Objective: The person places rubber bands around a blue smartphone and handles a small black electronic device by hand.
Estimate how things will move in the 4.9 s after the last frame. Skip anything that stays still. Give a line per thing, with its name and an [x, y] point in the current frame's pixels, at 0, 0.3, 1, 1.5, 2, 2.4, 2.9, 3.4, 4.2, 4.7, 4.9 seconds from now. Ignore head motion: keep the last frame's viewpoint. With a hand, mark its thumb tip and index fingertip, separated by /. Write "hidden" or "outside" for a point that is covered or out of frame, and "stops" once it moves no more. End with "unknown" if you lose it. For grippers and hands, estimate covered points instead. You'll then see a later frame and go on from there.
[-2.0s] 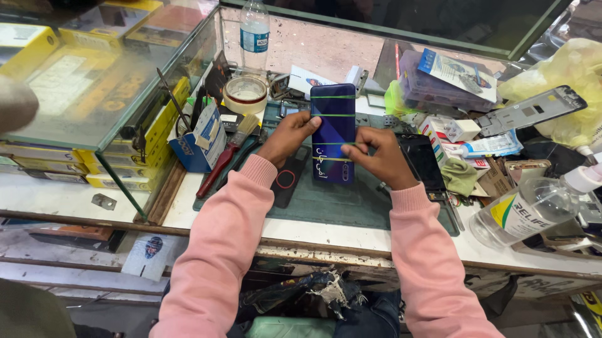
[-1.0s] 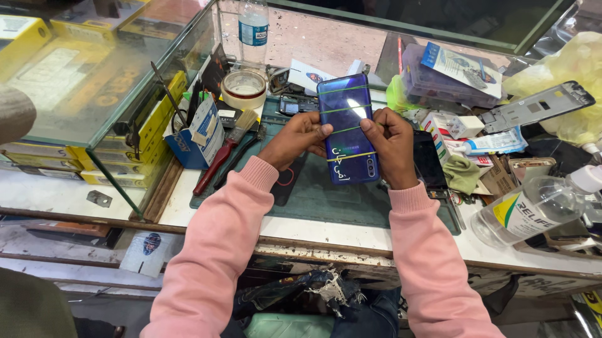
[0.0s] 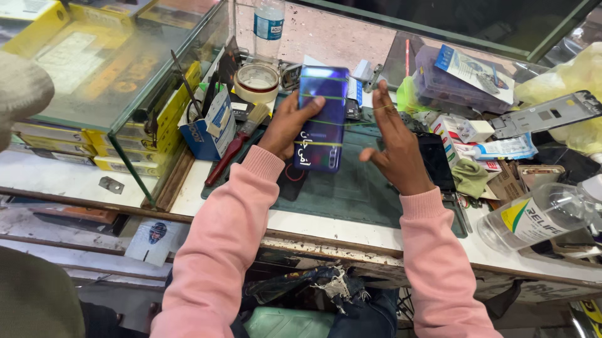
blue smartphone: [322, 119] [336, 145] [344, 170] [342, 171] [348, 162] [335, 125] [345, 132] [347, 137] [347, 137] [360, 134] [361, 135]
green rubber band: [384, 107] [381, 111] [349, 134] [345, 143] [359, 152] [339, 109] [347, 118] [349, 126] [349, 123] [356, 130] [356, 131]
left hand: [321, 101]/[323, 93] [346, 135]/[352, 116] [354, 162]/[364, 135] [358, 162]/[359, 141] [356, 161]/[349, 150] [340, 111]/[337, 104] [356, 133]/[344, 112] [360, 140]/[345, 121] [358, 136]/[343, 122] [354, 137]/[349, 124] [357, 139]/[348, 133]
right hand: [357, 152]/[384, 85] [382, 148]/[362, 113] [354, 150]/[342, 135] [342, 149]/[340, 140] [317, 96]/[315, 95] [362, 122]/[367, 106] [364, 124]/[368, 121] [361, 130]/[368, 131] [358, 131]/[363, 127] [365, 140]/[370, 138] [367, 144]/[371, 140]

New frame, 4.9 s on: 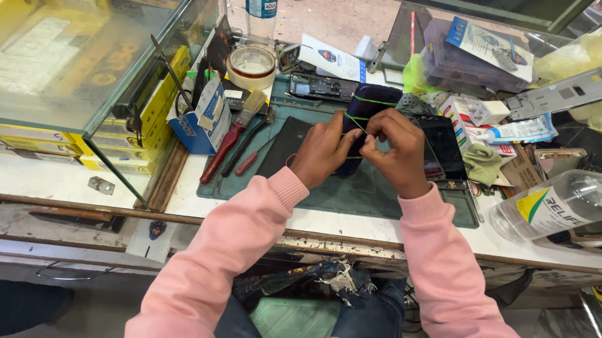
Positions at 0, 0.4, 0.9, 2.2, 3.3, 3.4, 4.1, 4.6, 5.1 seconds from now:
left hand: [358, 130]/[348, 123] [358, 133]/[347, 125] [354, 142]/[346, 93] [354, 139]/[352, 98] [332, 99]/[351, 112] [334, 102]/[353, 108] [329, 106]/[341, 109] [345, 132]/[347, 122] [340, 119]/[337, 112]
right hand: [369, 136]/[374, 133] [358, 124]/[364, 125] [349, 140]/[351, 134] [357, 157]/[356, 143] [387, 117]/[396, 102] [392, 116]/[394, 101] [363, 138]/[355, 139] [381, 129]/[375, 129] [367, 141]/[364, 130]

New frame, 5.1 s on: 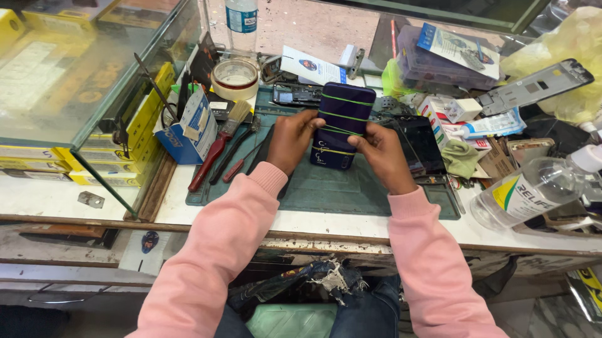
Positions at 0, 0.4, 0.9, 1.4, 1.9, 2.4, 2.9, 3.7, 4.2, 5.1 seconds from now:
blue smartphone: [341, 126] [344, 125] [346, 124] [343, 123] [344, 124] [341, 124] [341, 127] [339, 127] [337, 128] [349, 141]
green rubber band: [339, 130] [342, 130] [341, 131] [340, 131] [340, 131] [339, 132] [335, 134] [333, 135] [332, 136] [347, 149]
red rubber band: [285, 168] [285, 168] [285, 168] [285, 168] [285, 168] [285, 168] [285, 168] [291, 163] [307, 109] [361, 85]
left hand: [323, 122]/[320, 116] [326, 133]/[327, 117] [325, 123]/[330, 122] [323, 132]/[326, 123] [321, 123]/[327, 120] [323, 130]/[326, 122] [304, 127]/[299, 107] [285, 163]/[281, 164] [301, 111]/[303, 104] [358, 87]/[364, 78]
right hand: [349, 140]/[346, 131] [359, 126]/[348, 133] [354, 134]/[348, 125] [353, 131]/[347, 126] [356, 129]/[348, 125] [352, 136]/[344, 127] [351, 139]/[342, 131] [352, 137]/[344, 131] [352, 137]/[341, 129] [364, 91]/[359, 88]

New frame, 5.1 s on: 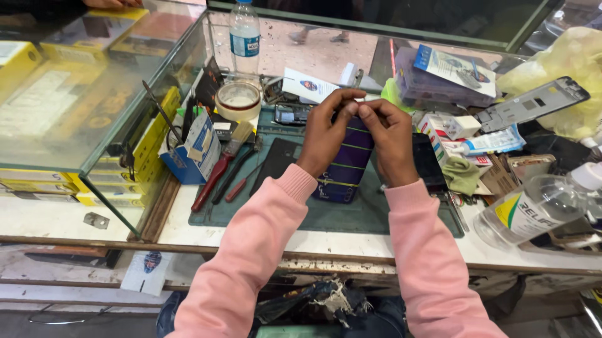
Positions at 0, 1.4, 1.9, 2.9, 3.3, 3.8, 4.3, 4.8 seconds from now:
blue smartphone: [348, 158] [346, 157] [329, 152] [339, 161] [337, 160] [315, 132] [300, 125] [298, 128]
green rubber band: [346, 166] [343, 161] [330, 158] [332, 167] [334, 165] [316, 137] [298, 125] [295, 127]
red rubber band: [358, 101] [364, 114] [340, 106] [342, 125] [342, 121] [327, 125] [310, 135] [299, 137]
left hand: [354, 105]/[361, 96] [352, 120]/[350, 114] [324, 119]/[314, 98] [348, 143]/[354, 114] [342, 134]/[347, 112] [299, 103]/[293, 86] [267, 99]/[262, 85] [266, 104]/[262, 93]
right hand: [360, 108]/[355, 106] [401, 115]/[377, 122] [376, 120]/[378, 100] [344, 161]/[340, 134] [347, 160]/[344, 137] [350, 158]/[361, 159] [339, 161]/[354, 172] [329, 171]/[330, 166]

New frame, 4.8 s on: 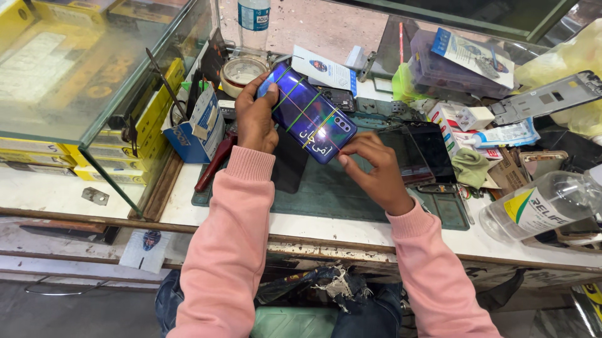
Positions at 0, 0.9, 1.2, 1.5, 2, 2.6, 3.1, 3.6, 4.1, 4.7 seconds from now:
blue smartphone: [307, 113] [281, 100] [277, 97] [288, 104] [292, 104] [306, 112] [341, 155] [338, 163] [334, 170] [330, 169]
green rubber band: [304, 112] [275, 100] [273, 95] [283, 102] [286, 102] [304, 115] [343, 155] [339, 161] hidden hidden
red rubber band: [310, 122] [337, 143] [338, 147] [338, 146] [343, 148] [336, 165] [337, 182] [335, 173] [334, 178] [328, 176]
left hand: [275, 85]/[271, 72] [239, 77]/[234, 65] [236, 83]/[228, 74] [250, 84]/[246, 74] [255, 82]/[252, 68] [278, 80]/[273, 64] [338, 111]/[345, 93] [345, 125]/[351, 114] [340, 185]/[351, 140] [334, 205]/[347, 147]
right hand: [340, 159]/[341, 154] [351, 188]/[388, 144] [330, 215]/[360, 141] [331, 209]/[339, 137] [344, 208]/[358, 142] [335, 222]/[331, 167] [333, 236]/[326, 184] [335, 227]/[325, 190] [341, 217]/[335, 186] [342, 223]/[329, 199]

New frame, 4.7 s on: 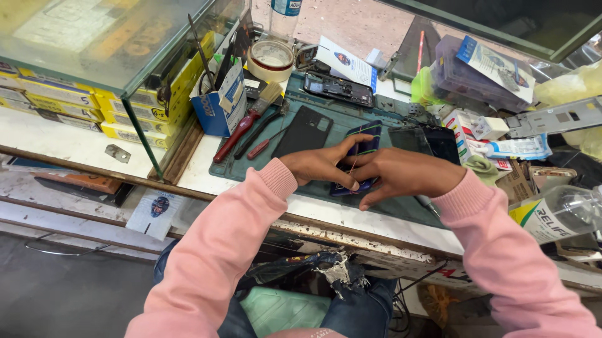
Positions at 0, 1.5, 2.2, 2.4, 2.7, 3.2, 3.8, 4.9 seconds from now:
red rubber band: [355, 164] [356, 175] [362, 168] [362, 164] [361, 165] [364, 168] [357, 171] [365, 138]
left hand: [356, 193]/[374, 140] [346, 170]/[377, 104] [356, 159]/[380, 117] [354, 158]/[380, 115] [355, 155]/[377, 113] [360, 151]/[374, 107] [359, 147]/[373, 114] [358, 131]/[367, 113]
right hand: [363, 210]/[352, 187] [372, 207]/[356, 185] [366, 152]/[362, 127] [368, 144]/[372, 98] [366, 140]/[372, 97] [365, 136]/[362, 82] [362, 130]/[372, 125] [373, 113]/[370, 107]

